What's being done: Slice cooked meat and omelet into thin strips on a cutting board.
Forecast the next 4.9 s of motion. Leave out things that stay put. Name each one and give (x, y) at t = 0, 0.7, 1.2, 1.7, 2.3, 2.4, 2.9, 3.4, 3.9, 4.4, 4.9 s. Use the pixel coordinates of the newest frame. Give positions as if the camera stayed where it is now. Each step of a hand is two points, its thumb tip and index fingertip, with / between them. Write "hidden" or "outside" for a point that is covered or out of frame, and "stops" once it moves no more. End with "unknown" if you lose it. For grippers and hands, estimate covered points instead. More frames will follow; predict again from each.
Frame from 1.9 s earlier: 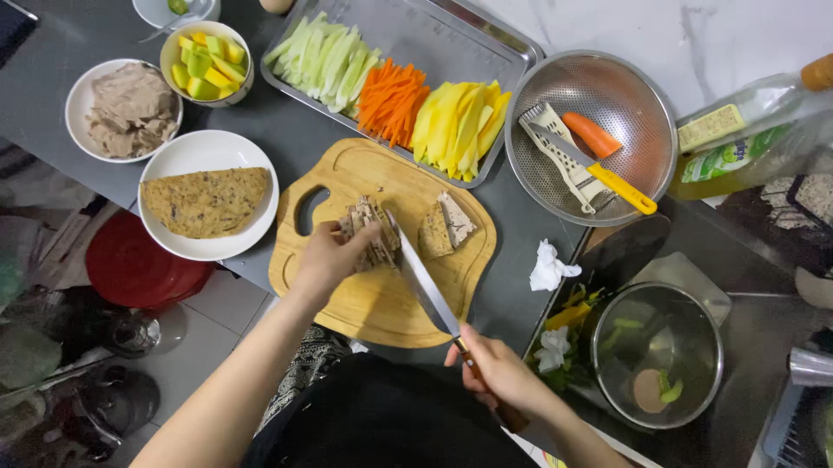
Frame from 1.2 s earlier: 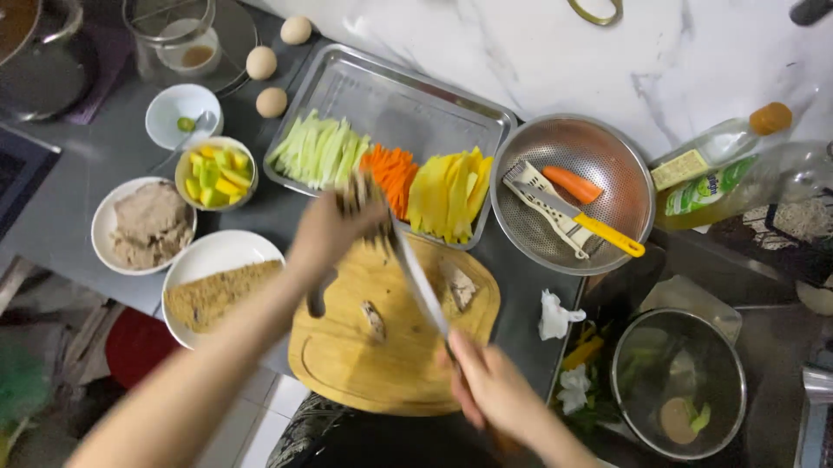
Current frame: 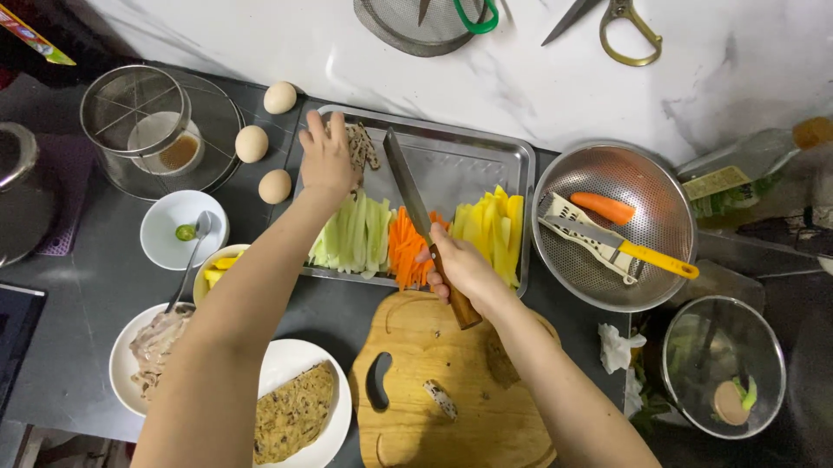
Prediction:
large knife with wooden handle: (427, 227) (460, 233) (502, 360) (544, 394) (545, 387) (541, 394) (535, 389) (507, 423) (504, 426) (456, 398) (496, 424)
bunch of sliced meat strips: (357, 147) (362, 215) (362, 215) (362, 215) (362, 215) (362, 215) hidden hidden hidden hidden hidden
single meat strip: (440, 399) (440, 399) (420, 431) (339, 133) hidden hidden hidden hidden hidden hidden hidden
browned piece of meat loaf: (498, 358) (498, 358) (498, 358) (498, 358) (482, 360) (481, 368) (471, 424) (481, 454) (463, 440) (452, 435) (452, 438)
left hand: (358, 181)/(338, 115) (350, 156)/(354, 114) (407, 411)/(411, 396) (339, 140)/(329, 127) (460, 368)/(480, 339) (457, 363)/(486, 336) (441, 364)/(447, 332) (455, 422)/(441, 404) (452, 422)/(440, 401) (449, 425)/(441, 402) (448, 419)/(434, 400)
right hand: (434, 226)/(423, 261) (483, 252)/(451, 285) (519, 403)/(497, 420) (553, 439)/(530, 446) (555, 449)/(538, 451) (552, 452)/(539, 456) (556, 447)/(545, 453) (549, 459)/(545, 452) (548, 457)/(562, 453) (498, 420)/(506, 418) (540, 449)/(549, 449)

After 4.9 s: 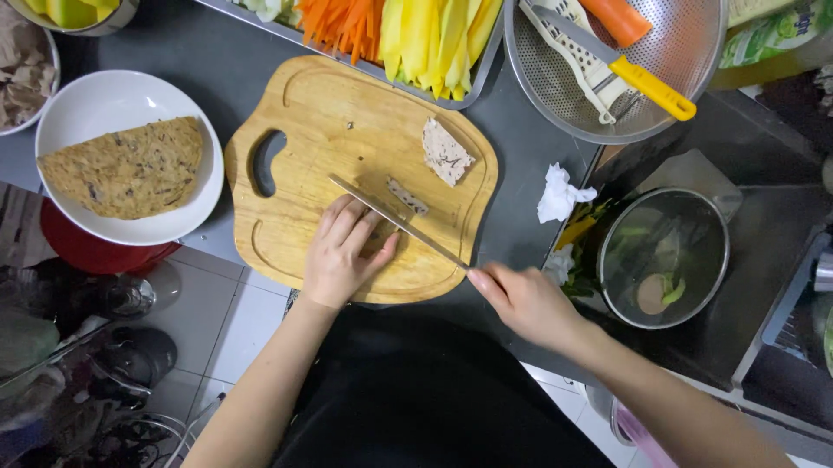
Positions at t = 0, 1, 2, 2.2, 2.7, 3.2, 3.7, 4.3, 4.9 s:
large knife with wooden handle: (440, 250) (428, 229) (438, 255) (397, 226) (435, 252) (412, 238) (426, 234) (428, 253) (398, 221)
right hand: (475, 276)/(485, 281) (458, 246)/(468, 280) (466, 281)/(475, 281) (429, 252)/(443, 260) (470, 278)/(481, 286) (447, 267)/(458, 275) (461, 249)/(469, 286) (457, 278)/(466, 284) (431, 249)/(447, 264)

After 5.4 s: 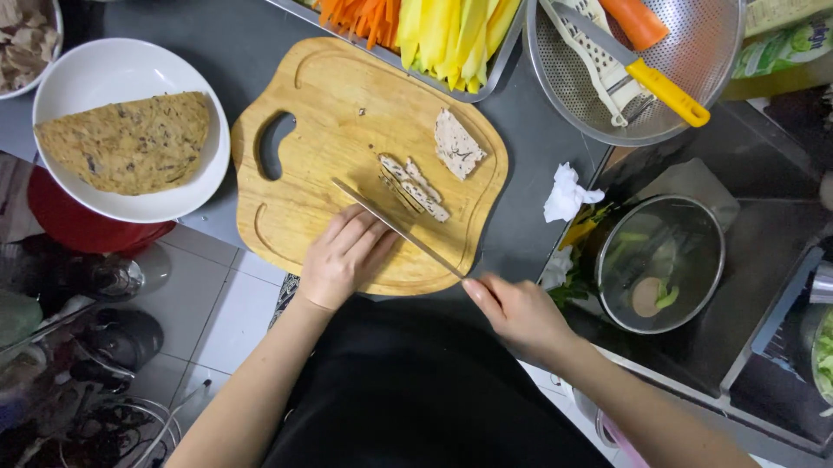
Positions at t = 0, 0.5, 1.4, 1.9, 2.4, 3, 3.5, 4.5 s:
large knife with wooden handle: (437, 257) (435, 260) (439, 265) (440, 266) (429, 224) (497, 215) (510, 252) (416, 15)
browned piece of meat loaf: (401, 202) (404, 199) (411, 195) (414, 195) (413, 182) (442, 184) (412, 180) outside
left hand: (390, 235)/(387, 218) (391, 233)/(388, 219) (389, 234)/(389, 220) (389, 238)/(391, 223) (388, 228)/(385, 221) (460, 216)/(439, 161) (398, 217)/(354, 193) outside
right hand: (469, 287)/(477, 295) (461, 289)/(470, 295) (469, 293)/(480, 306) (466, 295)/(480, 301) (461, 239)/(463, 280) (528, 241)/(520, 280) (543, 262)/(547, 309) (444, 38)/(429, 109)

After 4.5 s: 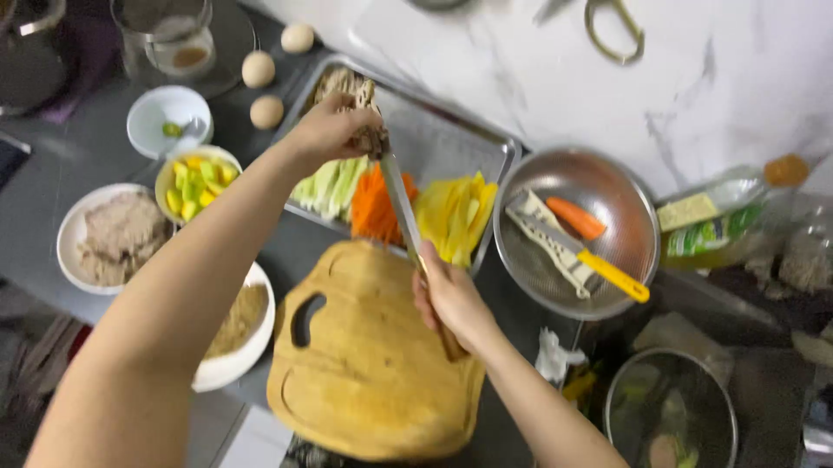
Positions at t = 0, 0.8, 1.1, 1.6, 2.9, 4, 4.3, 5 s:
large knife with wooden handle: (409, 234) (401, 200) (424, 210) (503, 316) (435, 423) (429, 423) (396, 386) (432, 417)
browned piece of meat loaf: (370, 138) (371, 115) (366, 111) (346, 127) hidden hidden hidden hidden
pale wedge of meat loaf: (445, 314) (445, 314) (445, 314) (436, 308) (369, 395) (364, 398) (366, 390) (370, 400)
left hand: (381, 122)/(367, 106) (374, 137)/(374, 116) (371, 127)/(363, 102) (435, 322)/(453, 302) (384, 403)/(373, 376) (376, 395)/(372, 379) stops
right hand: (427, 247)/(419, 291) (418, 197)/(403, 230) (440, 211)/(422, 246) (530, 346)/(494, 383) (465, 460)/(474, 464) (462, 455)/(474, 464) (423, 415)/(438, 423) (467, 448)/(484, 461)

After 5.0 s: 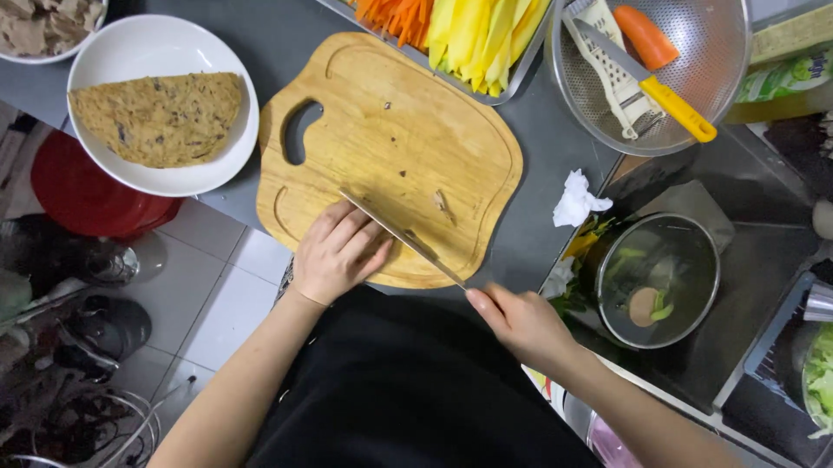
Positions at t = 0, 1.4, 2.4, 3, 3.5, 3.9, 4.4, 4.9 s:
large knife with wooden handle: (440, 266) (403, 231) (412, 233) (433, 271) (423, 264) (421, 241) (432, 240) (418, 254)
left hand: (384, 239)/(382, 219) (386, 236)/(373, 218) (384, 237)/(371, 223) (383, 235)/(368, 218) (386, 239)/(367, 224) stops
right hand: (474, 297)/(488, 310) (433, 260)/(447, 273) (441, 248)/(455, 290) (466, 304)/(482, 310) (451, 289)/(456, 288) (449, 260)/(462, 286) (462, 251)/(468, 296) (447, 282)/(451, 282)

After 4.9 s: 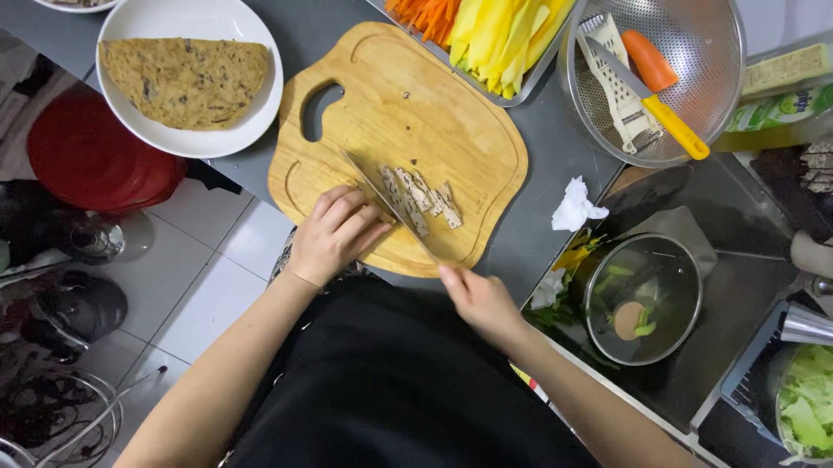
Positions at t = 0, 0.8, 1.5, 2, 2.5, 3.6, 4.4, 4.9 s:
large knife with wooden handle: (419, 243) (441, 257) (432, 253) (429, 250) (429, 228) (475, 258) (464, 57) outside
pale wedge of meat loaf: (392, 209) (389, 210) (391, 208) (389, 206) (401, 197) (410, 196) outside outside
left hand: (385, 221)/(377, 206) (378, 215)/(379, 198) (381, 208)/(377, 195) (379, 204)/(375, 193) (381, 210)/(375, 197) (364, 186)/(348, 165) outside outside
right hand: (445, 272)/(447, 276) (474, 285)/(482, 296) (458, 279)/(461, 283) (454, 274)/(454, 270) (454, 250)/(466, 284) (497, 270)/(483, 315) (480, 70)/(457, 130) outside

